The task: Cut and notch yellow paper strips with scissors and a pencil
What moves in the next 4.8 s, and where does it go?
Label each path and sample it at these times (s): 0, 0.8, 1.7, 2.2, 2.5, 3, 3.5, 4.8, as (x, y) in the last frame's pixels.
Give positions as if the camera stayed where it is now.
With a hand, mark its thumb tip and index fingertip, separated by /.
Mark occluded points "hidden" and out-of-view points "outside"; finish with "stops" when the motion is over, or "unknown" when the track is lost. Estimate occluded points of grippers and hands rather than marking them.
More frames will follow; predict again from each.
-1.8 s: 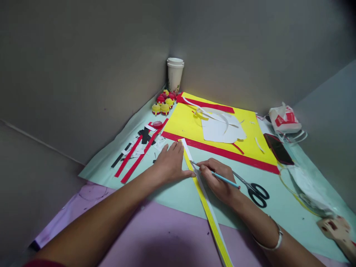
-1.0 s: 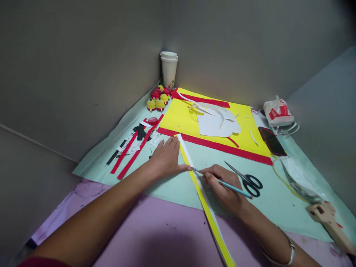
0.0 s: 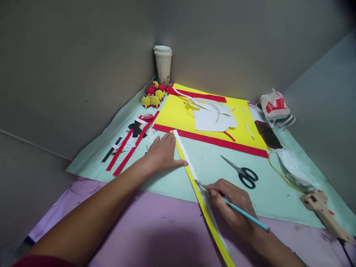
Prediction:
light blue pencil: (233, 206) (247, 231) (213, 223) (212, 223) (210, 219) (205, 208) (200, 201) (200, 200)
long yellow paper strip: (199, 196) (200, 200) (195, 185) (192, 182) (191, 179) (190, 178) (189, 176) (189, 174)
long white paper strip: (201, 189) (200, 189) (194, 170) stops
left hand: (188, 163)/(177, 138) (188, 162)/(178, 137) (187, 163)/(178, 137) (187, 163)/(176, 137) (186, 163)/(176, 137) (186, 163)/(175, 137) (187, 165)/(180, 143) (187, 163)/(185, 158)
right hand: (214, 192)/(204, 194) (226, 212)/(214, 212) (201, 218)/(197, 217) (201, 219)/(198, 217) (202, 217)/(198, 217) (203, 214)/(197, 217) (201, 214)/(192, 206) (202, 215)/(193, 211)

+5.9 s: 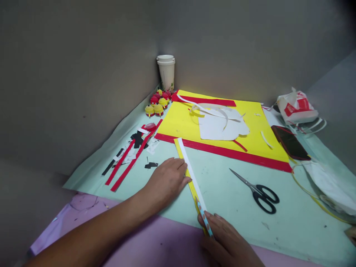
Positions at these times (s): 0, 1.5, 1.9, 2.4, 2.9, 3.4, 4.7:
light blue pencil: (206, 222) (186, 139) (183, 133) (178, 122) (215, 214) (212, 223) (209, 215)
long yellow paper strip: (193, 191) (198, 207) (196, 198) (194, 190) (192, 186) (193, 182) (191, 182)
long white paper strip: (196, 186) (201, 199) (198, 192) (195, 180) (192, 169) (189, 163) (190, 170)
left hand: (189, 180)/(187, 172) (200, 202)/(189, 168) (195, 189)/(186, 159) (187, 169)/(182, 147) (188, 169)/(183, 147) (189, 167)/(186, 149) (187, 168)/(186, 156)
right hand: (206, 244)/(196, 226) (181, 142)/(177, 140) (178, 135)/(176, 134) (177, 124)/(173, 122) (201, 211)/(200, 207) (201, 223)/(198, 219) (204, 219)/(197, 220)

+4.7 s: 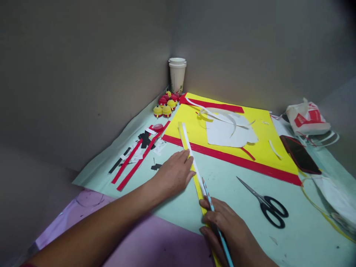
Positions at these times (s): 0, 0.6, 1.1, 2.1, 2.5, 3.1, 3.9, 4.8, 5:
light blue pencil: (216, 222) (222, 228) (221, 228) (220, 227) (219, 225) (220, 224) hidden (221, 220) (226, 232)
long yellow paper strip: (197, 186) (200, 192) (202, 198) (201, 195) (200, 193) (199, 193) (200, 192) (200, 194) (202, 197)
long white paper strip: (197, 174) (199, 177) (201, 182) (199, 180) (198, 178) (198, 177) (199, 176) (199, 177) (201, 179)
left hand: (194, 172)/(193, 160) (196, 176)/(193, 158) (198, 185)/(194, 157) (198, 183)/(192, 156) (197, 180)/(192, 154) (197, 182)/(192, 156) (199, 185)/(193, 158) stops

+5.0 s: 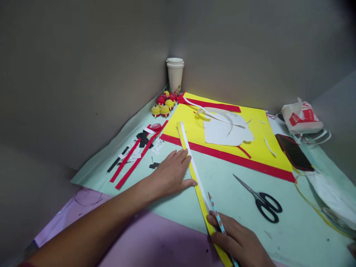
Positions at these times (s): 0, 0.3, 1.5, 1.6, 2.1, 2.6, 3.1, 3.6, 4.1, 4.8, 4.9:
light blue pencil: (222, 228) (226, 232) (230, 242) (231, 243) (227, 243) (229, 248) (258, 246) (257, 239) (254, 242) outside outside
long yellow paper strip: (199, 194) (199, 190) (198, 189) (198, 189) (198, 189) (196, 181) (197, 183) (198, 186) (198, 185) stops
right hand: (218, 242)/(209, 237) (223, 247)/(215, 243) (230, 258)/(219, 252) (231, 259)/(220, 253) (225, 259)/(216, 252) (223, 261)/(213, 251) (256, 248)/(228, 216) (224, 214)/(219, 216) (224, 215)/(217, 219) (230, 237)/(225, 244) (232, 241)/(226, 248)

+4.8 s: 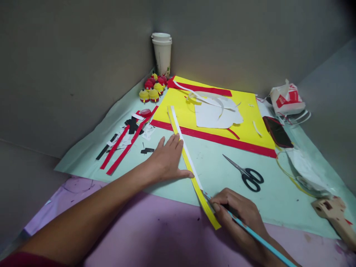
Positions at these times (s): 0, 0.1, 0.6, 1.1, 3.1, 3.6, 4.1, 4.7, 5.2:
light blue pencil: (246, 228) (247, 231) (250, 241) (253, 245) (173, 97) (173, 99) (177, 95) (216, 214) (214, 215)
long yellow paper strip: (188, 165) (188, 165) (188, 165) (189, 165) (182, 155) (183, 156) (182, 153) stops
long white paper strip: (188, 155) (188, 155) (189, 156) (189, 156) (181, 147) (183, 148) (182, 145) stops
left hand: (194, 176)/(183, 142) (195, 176)/(184, 142) (195, 176)/(184, 142) (194, 176)/(184, 142) (185, 161)/(179, 139) (192, 170)/(181, 139) stops
right hand: (217, 206)/(212, 212) (218, 209)/(213, 215) (224, 221)/(220, 230) (229, 224)/(223, 229) (162, 102)/(166, 98) (163, 103)/(166, 99) (166, 94)/(171, 92) (202, 204)/(200, 204) (206, 204)/(199, 206)

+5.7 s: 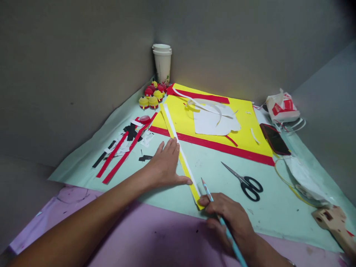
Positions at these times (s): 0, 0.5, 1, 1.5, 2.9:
light blue pencil: (224, 224) (231, 198) (229, 198) (230, 201) (254, 244)
right hand: (211, 216)/(203, 213) (203, 182)/(198, 182) (201, 183)/(198, 184) (202, 184)/(198, 188) (215, 212)/(211, 220)

